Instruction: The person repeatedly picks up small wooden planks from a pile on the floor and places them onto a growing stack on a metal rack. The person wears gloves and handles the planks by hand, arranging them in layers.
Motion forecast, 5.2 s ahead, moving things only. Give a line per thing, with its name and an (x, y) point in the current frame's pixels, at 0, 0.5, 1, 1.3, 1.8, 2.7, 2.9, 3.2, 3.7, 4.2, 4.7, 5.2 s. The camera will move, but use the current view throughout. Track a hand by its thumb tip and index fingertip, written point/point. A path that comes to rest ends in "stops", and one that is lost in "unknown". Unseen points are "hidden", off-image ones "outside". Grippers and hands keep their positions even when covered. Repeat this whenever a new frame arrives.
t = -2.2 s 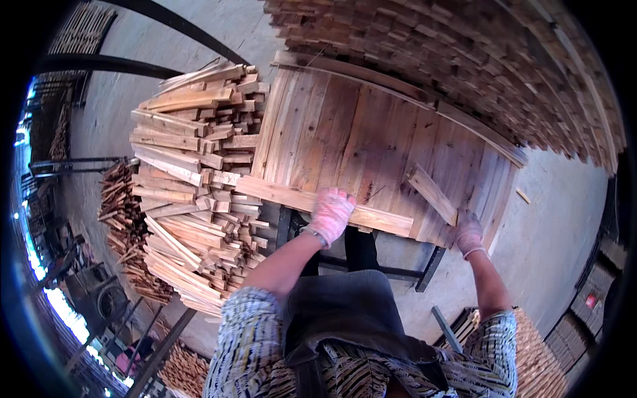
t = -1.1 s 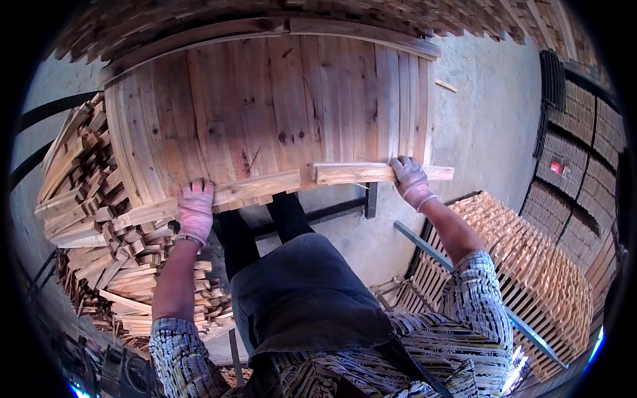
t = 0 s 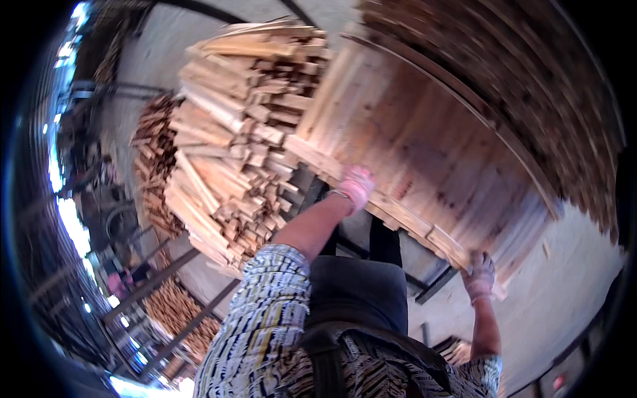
long pale wooden plank: (353, 186) (325, 176) stops
bundle of wooden planks: (209, 189) (209, 189) (209, 220) (210, 220) (210, 221) (238, 232) (233, 235) (209, 239) (207, 238) (380, 191) (421, 156) (427, 171)
left hand: (363, 191)/(366, 183) (240, 242)/(232, 245) (220, 239)/(224, 239) (212, 233)/(220, 240) (208, 236)/(222, 238) (228, 250)/(243, 239) (227, 251)/(243, 242) (208, 258)/(224, 246) (198, 250)/(198, 230) (361, 185)/(371, 179) (410, 153)/(406, 150) (417, 159)/(403, 150)
right hand: (465, 269)/(475, 253) (304, 266)/(314, 258) (194, 225)/(200, 205) (193, 219)/(206, 202) (194, 227)/(206, 204) (227, 228)/(240, 231) (216, 238)/(232, 219) (198, 255)/(212, 222) (180, 267)/(196, 216) (389, 224)/(403, 192) (442, 180)/(460, 177) (474, 204)/(490, 207)

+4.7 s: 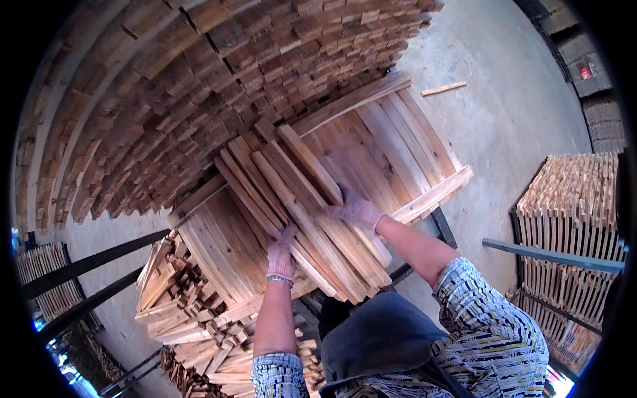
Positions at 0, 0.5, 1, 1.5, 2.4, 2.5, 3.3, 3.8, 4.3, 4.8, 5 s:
bundle of wooden planks: (304, 214) (320, 214) hidden hidden hidden hidden hidden hidden hidden hidden hidden
brown wooden planks: hidden (281, 226) (228, 264) (226, 263) (227, 261) (228, 260) (228, 263) (229, 260) (225, 263) (219, 270) (208, 267)
orange-toned wooden plank: hidden hidden hidden hidden hidden hidden (310, 216) (318, 217) (260, 240) (217, 259) (208, 259)
long brown wooden plank: hidden hidden (299, 198) (306, 236) (346, 206) (369, 193) (382, 179) stops
left hand: (292, 227)/(293, 224) (301, 223)/(291, 228) (246, 262)/(236, 265) (230, 257)/(221, 257) (228, 259)/(219, 259) (227, 258)/(219, 259) (227, 259)/(220, 260) (230, 259)/(223, 260) (227, 267)/(213, 264) (227, 267)/(215, 263) (220, 270)/(208, 266)
right hand: (325, 213)/(339, 186) (373, 181)/(387, 160) (303, 248)/(315, 209) (300, 243)/(317, 203) (358, 226)/(361, 198) (377, 205)/(379, 181) (313, 217)/(317, 190) (328, 231)/(329, 203) (265, 258)/(269, 230) (223, 259)/(235, 242) (217, 265)/(230, 247)

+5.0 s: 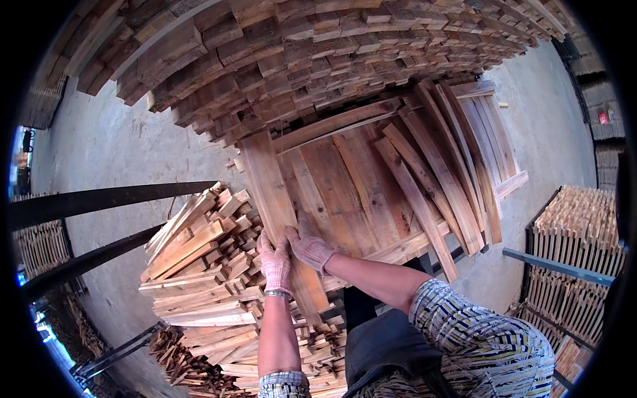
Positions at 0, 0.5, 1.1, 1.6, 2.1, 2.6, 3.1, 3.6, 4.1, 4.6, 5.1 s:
brown wooden planks: (266, 231) (265, 230) (264, 236) (261, 237) (266, 237) (269, 233) (266, 232) (266, 237) (271, 245) (289, 240) (287, 227)
orange-toned wooden plank: (282, 219) (278, 220) (289, 230) (289, 230) (289, 230) (289, 230) (289, 230) (289, 230) (289, 230) (306, 213) (292, 223)
pale wooden plank: (420, 204) (420, 204) (420, 204) (420, 204) (416, 208) (315, 208) (300, 220) (301, 225) (307, 214) (320, 207) (305, 216)
narrow wooden slat: hidden hidden hidden hidden hidden hidden hidden hidden hidden (296, 224) (368, 215)
left hand: (284, 236)/(264, 230) (280, 235)/(261, 228) (272, 236)/(262, 228) (263, 234)/(260, 229) (268, 235)/(265, 231) (276, 233)/(275, 231) (272, 232)/(271, 231) (278, 236)/(269, 238) (281, 259)/(265, 255) (314, 262)/(292, 245) (367, 211)/(345, 201)
right hand: (290, 227)/(304, 209) (285, 227)/(299, 210) (337, 204)/(347, 183) (436, 181)/(446, 159) (410, 222)/(425, 191) (303, 214)/(323, 188) (293, 225)/(305, 192) (300, 229)/(311, 202) (329, 228)/(332, 213) (293, 243)/(303, 224) (425, 202)/(446, 176)

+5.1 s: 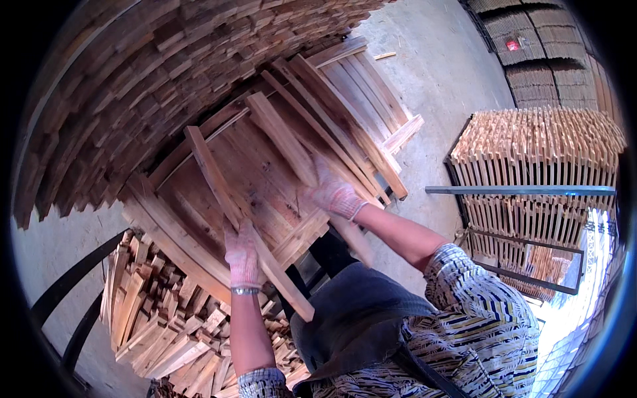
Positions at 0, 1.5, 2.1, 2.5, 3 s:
narrow wooden slat: (244, 224) (238, 205) stops
tan wooden planks: (328, 164) (309, 168) (195, 280) (174, 293) (158, 262)
left hand: (243, 219)/(225, 214) (317, 167)/(293, 170) (223, 292)/(190, 301) (182, 300)/(163, 298) (179, 276)/(168, 273)
right hand: (296, 190)/(315, 154) (392, 161)/(399, 135) (307, 147)/(317, 120) (315, 137)/(312, 111) (293, 167)/(298, 133)

